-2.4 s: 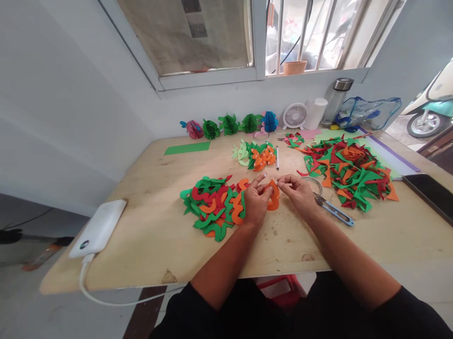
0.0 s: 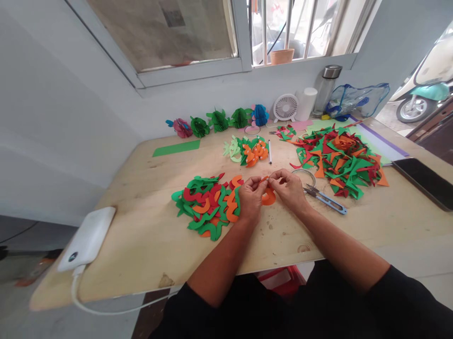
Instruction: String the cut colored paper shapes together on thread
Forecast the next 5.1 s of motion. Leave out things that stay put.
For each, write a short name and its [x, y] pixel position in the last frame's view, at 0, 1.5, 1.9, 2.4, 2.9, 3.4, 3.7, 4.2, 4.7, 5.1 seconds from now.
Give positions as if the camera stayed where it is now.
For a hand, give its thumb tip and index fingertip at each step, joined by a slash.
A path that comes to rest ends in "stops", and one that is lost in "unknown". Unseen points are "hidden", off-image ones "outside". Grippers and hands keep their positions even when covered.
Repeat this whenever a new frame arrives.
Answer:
orange paper cutout: [268, 194] [268, 194] [269, 193] [269, 194] [270, 196] [275, 198] stops
left hand: [271, 179]/[266, 180] [271, 180]/[267, 181] [273, 181]/[265, 179] [274, 181]/[266, 178] [275, 185]/[270, 172] [281, 192]/[274, 170] stops
right hand: [270, 179]/[270, 182] [272, 178]/[269, 181] [272, 179]/[272, 182] [273, 178]/[273, 180] [275, 175]/[274, 174] [275, 174]/[275, 176] [276, 173]/[278, 176] stops

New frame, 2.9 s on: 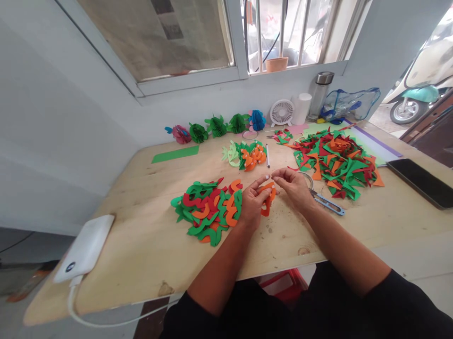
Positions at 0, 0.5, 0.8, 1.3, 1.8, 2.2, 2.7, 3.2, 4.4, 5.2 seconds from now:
left hand: [273, 188]/[268, 176] [279, 195]/[271, 173] [279, 196]/[270, 175] [278, 195]/[269, 174] [278, 196]/[269, 174] [277, 195]/[271, 174] [270, 191]/[262, 171] [274, 192]/[267, 173] [279, 194]/[270, 173] [278, 194]/[273, 174]

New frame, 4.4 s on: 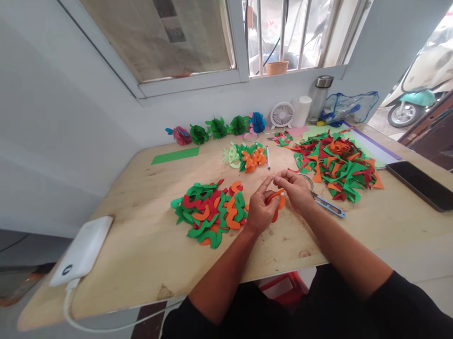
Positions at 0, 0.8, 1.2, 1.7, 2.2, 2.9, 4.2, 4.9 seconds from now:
orange paper cutout: [278, 202] [276, 201] [272, 201] [270, 199] [265, 196] stops
left hand: [280, 196]/[271, 175] [279, 196]/[273, 176] [277, 196]/[275, 178] [276, 196]/[275, 178] stops

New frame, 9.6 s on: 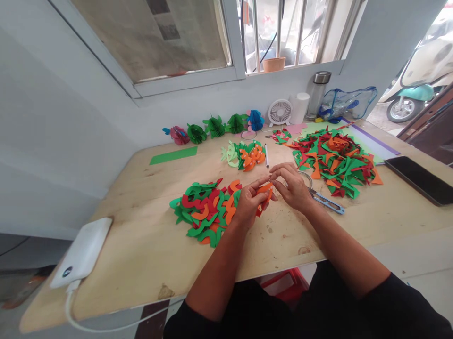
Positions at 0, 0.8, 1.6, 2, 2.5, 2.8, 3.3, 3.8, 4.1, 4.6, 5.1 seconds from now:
orange paper cutout: [265, 196] [267, 197] [268, 197] [268, 196] [266, 195] [263, 194] [261, 192] [266, 194] [271, 187] [272, 193] [258, 187]
left hand: [271, 195]/[273, 176] [271, 196]/[274, 177] [273, 194]/[273, 176] [273, 195]/[276, 177] [271, 194]/[275, 177] [270, 193]/[268, 173] [262, 186]/[253, 169] [266, 187]/[258, 170] [273, 189]/[272, 182] [274, 193]/[276, 192] [260, 184]/[263, 183]
right hand: [272, 181]/[272, 183] [273, 180]/[272, 181] [273, 180]/[271, 180] [273, 180]/[271, 183] [273, 182]/[271, 184] [273, 182]/[272, 183] [274, 176]/[274, 175] [268, 184]/[268, 170] [276, 176]/[279, 164] [275, 178]/[277, 164] [270, 180]/[268, 181]

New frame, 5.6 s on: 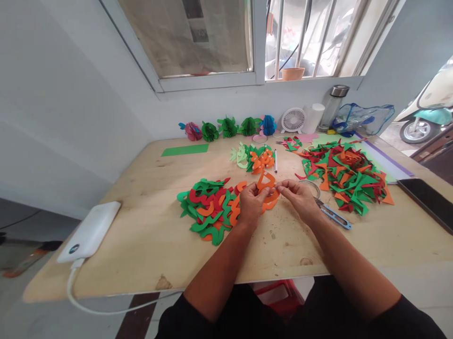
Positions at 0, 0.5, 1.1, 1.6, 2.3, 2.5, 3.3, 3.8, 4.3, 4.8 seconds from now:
orange paper cutout: [268, 192] [268, 191] [269, 191] [269, 191] [268, 191] [269, 191] [274, 190] [276, 192] [275, 194] [280, 193]
left hand: [272, 187]/[272, 189] [274, 189]/[274, 192] [273, 190]/[275, 193] [276, 191]/[278, 189] [272, 190]/[274, 194] [273, 190]/[275, 193] [277, 189]/[277, 195] [277, 187]/[275, 190] [276, 187]/[273, 191] [282, 192]/[280, 198]

